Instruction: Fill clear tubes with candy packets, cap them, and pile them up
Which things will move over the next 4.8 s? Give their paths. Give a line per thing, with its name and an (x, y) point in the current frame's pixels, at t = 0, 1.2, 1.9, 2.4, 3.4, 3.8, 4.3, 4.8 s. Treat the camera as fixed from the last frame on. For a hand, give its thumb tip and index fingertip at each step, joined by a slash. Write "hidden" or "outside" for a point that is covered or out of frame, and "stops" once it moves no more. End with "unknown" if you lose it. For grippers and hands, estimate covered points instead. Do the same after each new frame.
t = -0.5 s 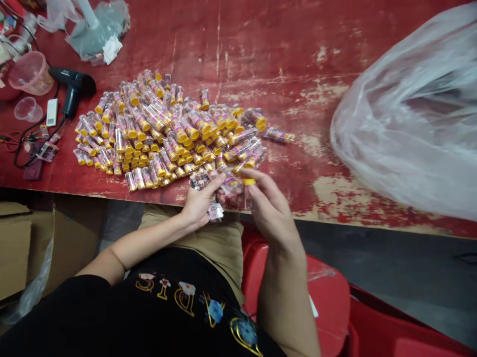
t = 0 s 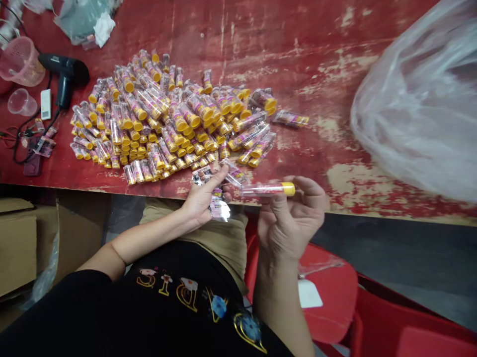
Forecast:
bunch of printed wrapper sleeves: (212, 193) (210, 188) (225, 183) (228, 196) (210, 194) (200, 196) (215, 198) (175, 221)
clear candy tube with yellow cap: (268, 189) (236, 176) (264, 179) (262, 182) (275, 122) (273, 124) (273, 131) (273, 131)
left hand: (232, 166)/(227, 174) (235, 170)/(230, 176) (265, 155)/(235, 162) (270, 184)/(252, 192) (230, 172)/(231, 177) (217, 172)/(219, 177) (216, 163)/(223, 164) (177, 193)/(177, 200)
right hand: (272, 192)/(289, 179) (244, 200)/(248, 187) (268, 192)/(277, 179) (264, 193)/(273, 185) (283, 132)/(282, 128) (284, 129)/(283, 116) (226, 228)/(242, 196) (246, 223)/(261, 198)

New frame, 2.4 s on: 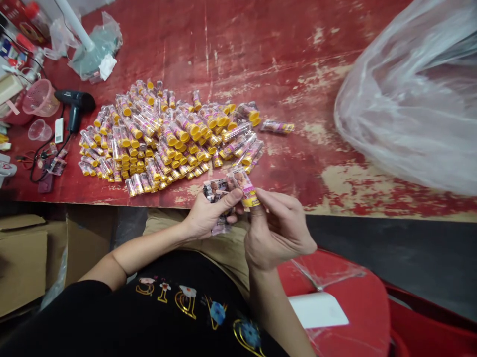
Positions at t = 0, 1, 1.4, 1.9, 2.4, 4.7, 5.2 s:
bunch of printed wrapper sleeves: (217, 203) (205, 202) (197, 205) (209, 206) (175, 231) outside hidden
clear candy tube with yellow cap: (245, 188) (257, 134) (261, 134) (261, 141) (261, 141) hidden hidden
left hand: (248, 190)/(240, 199) (222, 181)/(224, 185) (210, 182)/(213, 186) (206, 174)/(213, 174) (175, 203)/(176, 210) unknown
right hand: (250, 199)/(255, 191) (265, 143)/(265, 139) (272, 138)/(270, 127) (219, 235)/(230, 202) (243, 230)/(256, 204) unknown

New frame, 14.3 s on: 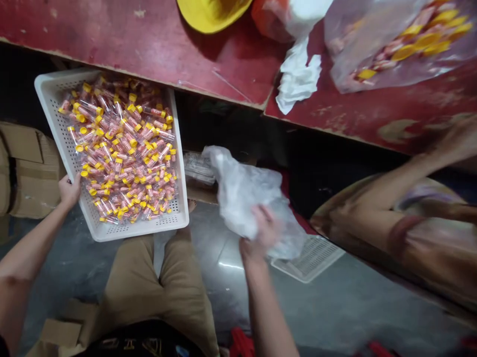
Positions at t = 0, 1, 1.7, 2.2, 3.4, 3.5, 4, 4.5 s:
large translucent plastic bag: (253, 203) (237, 189) (232, 194) (232, 194) (232, 194) (232, 194) hidden hidden
white tray of candy tubes: (118, 154) (118, 136) (135, 180) (146, 267) outside outside outside outside
left hand: (79, 175)/(79, 178) (78, 173)/(78, 173) (79, 185)/(80, 190) (82, 288)/(82, 272) unknown
right hand: (230, 215)/(234, 204) (198, 165)/(199, 164) (175, 179)/(176, 180) (208, 297)/(203, 289) outside outside outside outside

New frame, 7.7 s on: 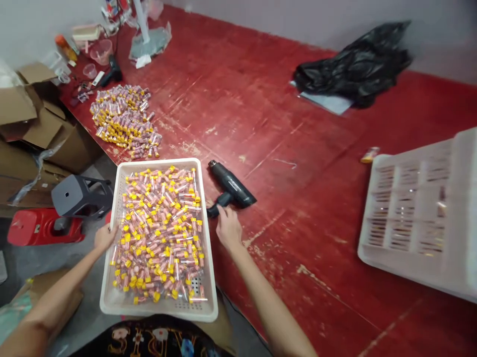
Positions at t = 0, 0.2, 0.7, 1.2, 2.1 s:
white tray of candy tubes: (160, 238) (159, 235) (162, 226) (163, 223) (219, 200)
black heat gun: (231, 186) (233, 189) (319, 267) (408, 334) (408, 334)
left hand: (116, 225)/(114, 229) (116, 223)/(114, 228) (120, 220)/(115, 221) (121, 219)/(118, 220) (163, 201)/(164, 204)
right hand: (212, 217)/(209, 213) (208, 212)/(210, 209) (267, 276)/(269, 265) (280, 275)/(280, 265) (260, 190)/(262, 187)

